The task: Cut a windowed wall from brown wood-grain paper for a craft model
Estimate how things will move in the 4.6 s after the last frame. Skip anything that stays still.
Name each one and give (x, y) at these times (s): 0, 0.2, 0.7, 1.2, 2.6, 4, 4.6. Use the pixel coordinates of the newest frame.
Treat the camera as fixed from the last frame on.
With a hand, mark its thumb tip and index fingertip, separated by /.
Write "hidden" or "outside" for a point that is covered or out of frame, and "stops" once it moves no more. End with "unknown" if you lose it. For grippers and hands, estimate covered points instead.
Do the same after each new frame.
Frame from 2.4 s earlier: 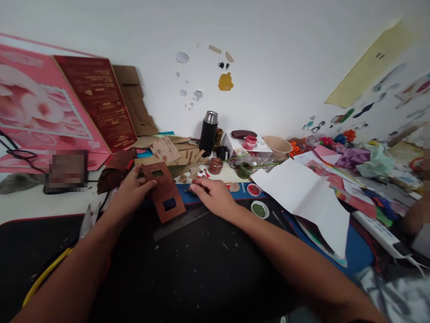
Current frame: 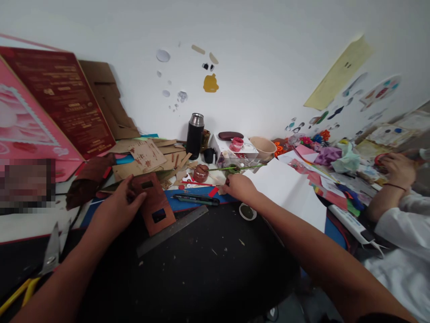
thin wooden stick: (214, 180) (222, 186) (236, 207) (156, 210) (132, 204) (138, 193) (146, 188)
left hand: (147, 191)/(131, 176) (145, 190)/(132, 179) (146, 186)/(139, 177) (144, 186)/(153, 187) (156, 198)/(158, 199) (142, 204)/(154, 204) (147, 197)/(158, 199)
right hand: (223, 186)/(228, 185) (233, 195)/(234, 195) (248, 223)/(253, 226) (170, 242)/(178, 241) (173, 191)/(172, 193) (174, 189)/(175, 197) (171, 193)/(173, 200)

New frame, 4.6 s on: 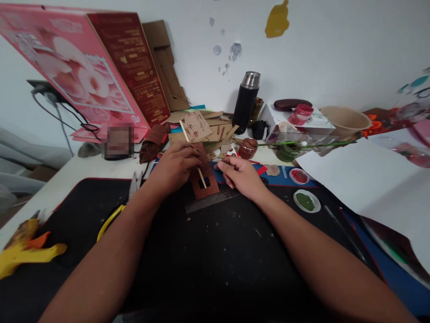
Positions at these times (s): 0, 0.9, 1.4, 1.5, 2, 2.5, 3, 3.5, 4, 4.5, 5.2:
right hand: (217, 162)/(218, 170) (215, 166)/(217, 172) (215, 166)/(218, 173) (215, 166)/(217, 173) (215, 167)/(217, 174) (214, 169)/(216, 175) (212, 170)/(215, 177) (211, 173)/(213, 179) stops

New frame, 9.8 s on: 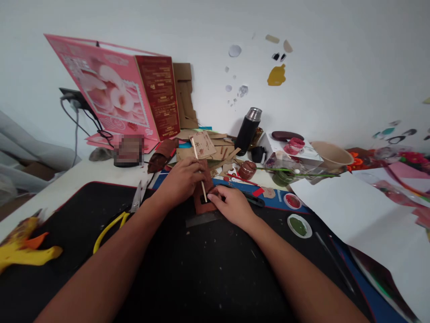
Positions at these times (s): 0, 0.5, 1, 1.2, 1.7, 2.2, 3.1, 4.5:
left hand: (198, 178)/(207, 181) (201, 178)/(210, 180) (205, 189)/(213, 187) (207, 189)/(212, 188) (204, 189)/(208, 191) stops
right hand: (209, 196)/(209, 197) (209, 195)/(211, 198) (212, 193)/(212, 197) (211, 194)/(212, 197) (215, 189)/(213, 193) (214, 190)/(212, 193) stops

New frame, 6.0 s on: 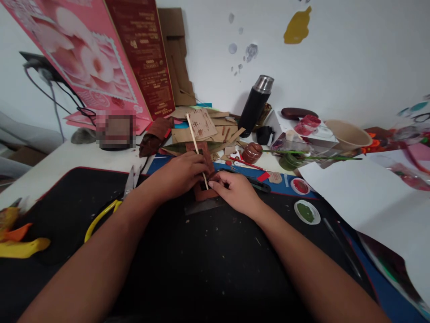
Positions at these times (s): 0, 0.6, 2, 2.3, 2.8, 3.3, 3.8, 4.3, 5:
thin wooden stick: (198, 152) (197, 152) (196, 151) (196, 150) (197, 149) (197, 148) (193, 143) (192, 141) (184, 151)
left hand: (203, 176)/(208, 177) (204, 176)/(207, 177) (204, 174)/(207, 177) (203, 173)/(207, 175) (203, 173)/(209, 175) (205, 173)/(212, 173) (204, 169)/(211, 165) (207, 167)/(213, 162) (209, 169)/(210, 166)
right hand: (210, 183)/(210, 186) (212, 179)/(211, 184) (213, 177)/(210, 182) (213, 177)/(210, 181) (213, 177)/(210, 180) (213, 177)/(211, 182) (214, 177)/(211, 183) (213, 177)/(211, 182) (217, 173)/(216, 180)

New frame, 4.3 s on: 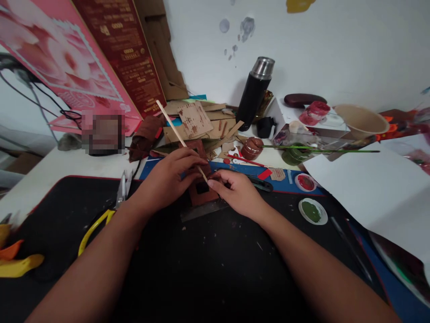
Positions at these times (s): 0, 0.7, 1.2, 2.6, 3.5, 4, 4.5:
thin wooden stick: (183, 143) (174, 154) (172, 169) (142, 157) (15, 143) (70, 165) hidden
scissors with yellow and red handles: (118, 205) (118, 205) (118, 205) (118, 205) (120, 208) (124, 213) (152, 202)
left hand: (201, 171)/(207, 165) (203, 172)/(206, 168) (204, 175)/(200, 172) (169, 144)/(172, 143) (14, 127)/(53, 133) (71, 162)/(90, 168) unknown
right hand: (208, 181)/(207, 185) (212, 176)/(212, 183) (215, 173)/(215, 180) (174, 222)/(175, 221) (128, 225)/(139, 211) (138, 228)/(145, 214) (168, 218)/(171, 207)

